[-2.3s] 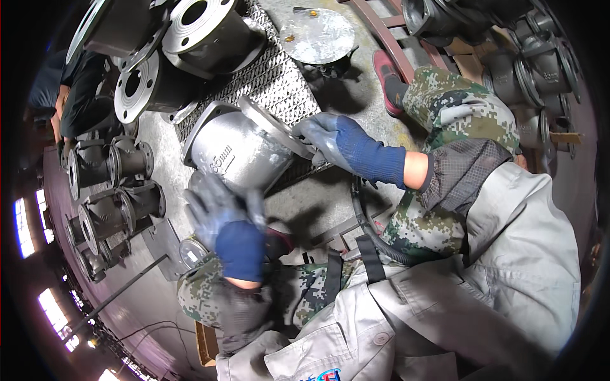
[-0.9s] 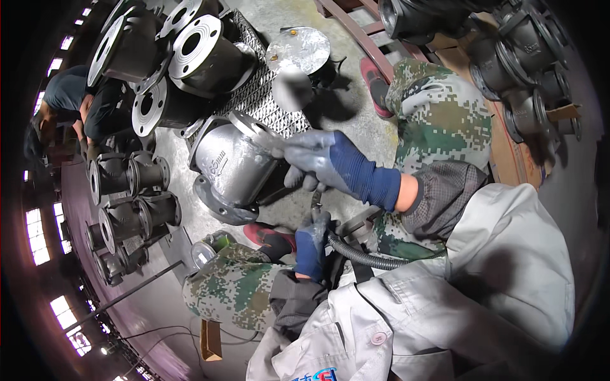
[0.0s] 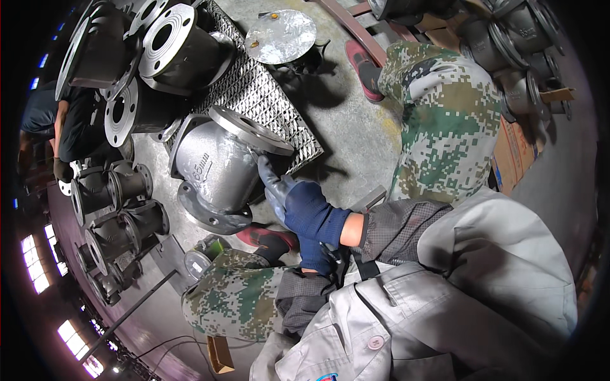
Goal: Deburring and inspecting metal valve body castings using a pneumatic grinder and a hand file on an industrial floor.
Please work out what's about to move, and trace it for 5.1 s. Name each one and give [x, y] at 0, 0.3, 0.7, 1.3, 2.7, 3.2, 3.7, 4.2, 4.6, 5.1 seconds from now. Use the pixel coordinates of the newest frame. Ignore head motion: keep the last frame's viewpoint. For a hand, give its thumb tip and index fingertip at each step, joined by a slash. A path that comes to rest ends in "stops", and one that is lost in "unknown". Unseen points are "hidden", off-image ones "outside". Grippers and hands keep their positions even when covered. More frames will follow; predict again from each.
grey flanged 65mm valve body casting: [221, 169] [221, 169] [221, 169] [221, 169] [223, 156] [226, 163] stops
slim flat metal hand file: [335, 253] [334, 251] [329, 248] [321, 243] [309, 109] [308, 113] [320, 199] [306, 206] [310, 203] [310, 214]
left hand: [330, 223]/[323, 208] [328, 224]/[321, 208] [326, 224]/[319, 208] [325, 219]/[316, 204] [251, 163]/[204, 131] [291, 207]/[290, 182] [293, 200]/[276, 187] [312, 232]/[308, 225] [310, 231]/[307, 219] [313, 229]/[303, 214]
right hand: [279, 198]/[260, 161] [282, 191]/[267, 154] [278, 191]/[262, 163] [272, 189]/[263, 162] [305, 119]/[291, 82] [311, 123]/[292, 88] [283, 187]/[264, 158] [275, 189]/[266, 165] [275, 192]/[256, 162] [269, 188]/[254, 160]

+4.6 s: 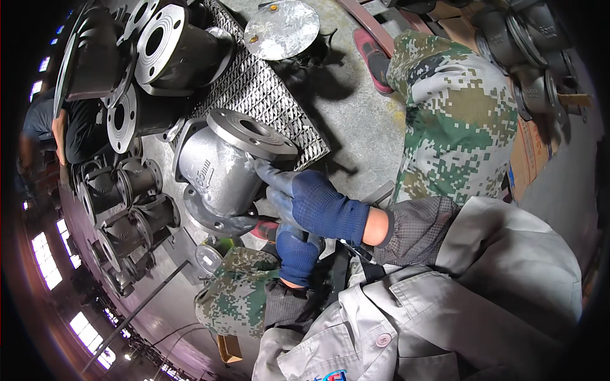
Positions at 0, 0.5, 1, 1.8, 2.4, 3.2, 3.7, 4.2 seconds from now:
slim flat metal hand file: [310, 207] [309, 218] [320, 219] [315, 224] [326, 223] [342, 163] [342, 154] [326, 159]
pneumatic pencil grinder with hose: hidden hidden hidden hidden hidden [340, 192] [342, 229] [356, 191]
left hand: [314, 229]/[310, 216] [316, 227]/[307, 211] [314, 226]/[309, 214] [315, 226]/[311, 215] [315, 227]/[315, 216] [270, 190]/[268, 163] [340, 200]/[332, 194] [358, 180]/[354, 176]
right hand: [275, 196]/[256, 167] [268, 193]/[253, 164] [267, 181]/[254, 173] [269, 185]/[258, 177] [276, 180]/[263, 166] [310, 123]/[295, 109] [319, 124]/[299, 103] [301, 136]/[280, 117]

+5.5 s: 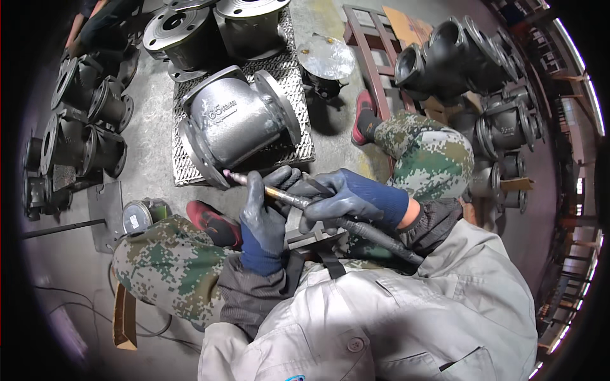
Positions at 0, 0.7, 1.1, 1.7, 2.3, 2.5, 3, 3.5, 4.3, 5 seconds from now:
slim flat metal hand file: [329, 193] [320, 179] [314, 189] [314, 202] [312, 194] [315, 188] [325, 180] [313, 183] [310, 178] [240, 200]
pneumatic pencil grinder with hose: [276, 193] [353, 156] [334, 165] [331, 167] [335, 170] [339, 165] [345, 167] [339, 169] [329, 165] [239, 210]
left hand: [252, 184]/[279, 169] [280, 153]/[325, 173] [297, 160]/[313, 168] [290, 156]/[311, 160] [297, 163]/[320, 167] [296, 160]/[325, 163] [298, 158]/[325, 162] [297, 160]/[320, 163] [298, 160]/[326, 161] [221, 206]/[242, 188]
right hand: [310, 214]/[297, 202] [307, 190]/[297, 222] [303, 196]/[307, 203] [302, 204]/[306, 190] [310, 205]/[319, 199] [312, 200]/[321, 199] [316, 191]/[321, 201] [313, 197]/[322, 197] [314, 201]/[319, 202] [235, 221]/[238, 229]

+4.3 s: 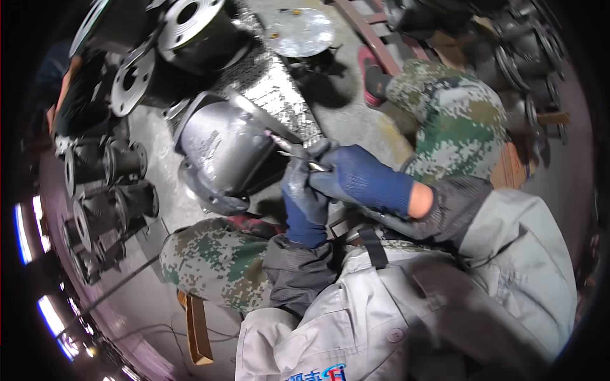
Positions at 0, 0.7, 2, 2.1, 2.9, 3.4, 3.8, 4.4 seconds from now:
slim flat metal hand file: [310, 162] [254, 194] [275, 194] [276, 193] [275, 197] [276, 197] hidden hidden
pneumatic pencil grinder with hose: [307, 159] [248, 199] [260, 194] [260, 194] [267, 192] stops
left hand: [290, 152]/[321, 143] [239, 204]/[255, 183] [251, 190]/[270, 184] [254, 189]/[270, 183] [261, 187]/[275, 177] [254, 188]/[274, 178] [253, 188]/[273, 180] [249, 189]/[274, 175]
right hand: [314, 183]/[324, 181] [252, 212]/[260, 216] [273, 209]/[282, 199] [273, 207]/[282, 197] [278, 206]/[280, 196] [277, 209]/[284, 198] [278, 211]/[286, 201] [275, 210]/[283, 205]

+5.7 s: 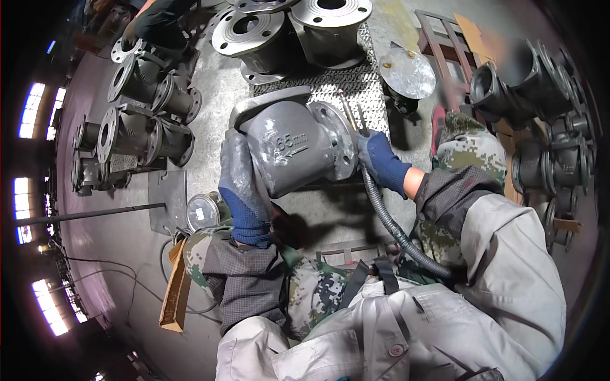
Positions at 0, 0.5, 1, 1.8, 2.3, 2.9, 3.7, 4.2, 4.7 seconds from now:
grey flanged 65mm valve body casting: [291, 148] [281, 156] [280, 155] [273, 149] [275, 145] [279, 138] [275, 142] [277, 142] [286, 140]
slim flat metal hand file: [363, 124] [315, 228] [295, 215] [294, 211] [315, 214] [325, 187] [322, 206] [310, 199] [313, 219]
pneumatic pencil grinder with hose: [356, 133] [302, 227] [283, 220] [281, 217] [295, 218] [318, 197] [310, 215] [309, 206] [320, 219]
left hand: [231, 146]/[244, 135] [221, 160]/[239, 146] [223, 163]/[240, 154] [214, 149]/[230, 139] [220, 141]/[234, 131] [228, 124]/[244, 108] [222, 135]/[232, 122] [227, 123]/[247, 110] [232, 123]/[248, 121]
right hand: [344, 144]/[342, 141] [307, 245]/[297, 228] [278, 227]/[275, 231] [281, 231]/[279, 234] [295, 229]/[287, 235] [321, 212]/[321, 221] [318, 226]/[308, 231] [313, 219]/[302, 217] [324, 230]/[316, 222]

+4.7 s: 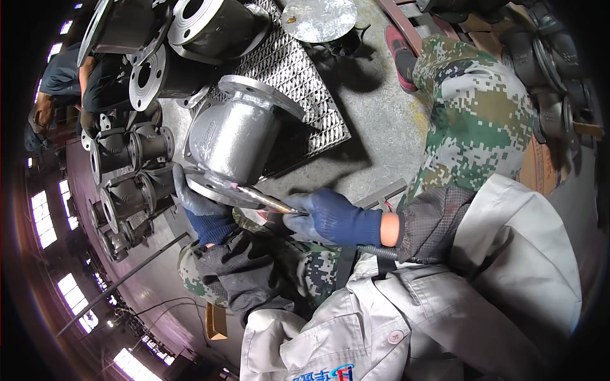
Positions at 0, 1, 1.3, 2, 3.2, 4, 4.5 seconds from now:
grey flanged 65mm valve body casting: [234, 140] [254, 151] [248, 158] [248, 157] [246, 132] [242, 130] [245, 120]
slim flat metal hand file: [276, 211] [338, 70] [340, 104] [341, 182] [351, 123] [332, 125] [325, 99]
pneumatic pencil grinder with hose: [283, 208] [331, 73] [309, 104] [328, 180] [329, 135] [309, 132] [303, 110]
left hand: [172, 164]/[192, 145] [199, 182]/[224, 156] [191, 180]/[214, 158] [188, 175]/[211, 156] [180, 149]/[196, 136] [181, 140]/[194, 143] [191, 141]/[194, 125]
right hand: [288, 219]/[284, 210] [322, 90]/[321, 90] [311, 126]/[310, 111] [326, 197]/[324, 184] [331, 148]/[329, 159] [307, 141]/[309, 155] [302, 119]/[299, 127]

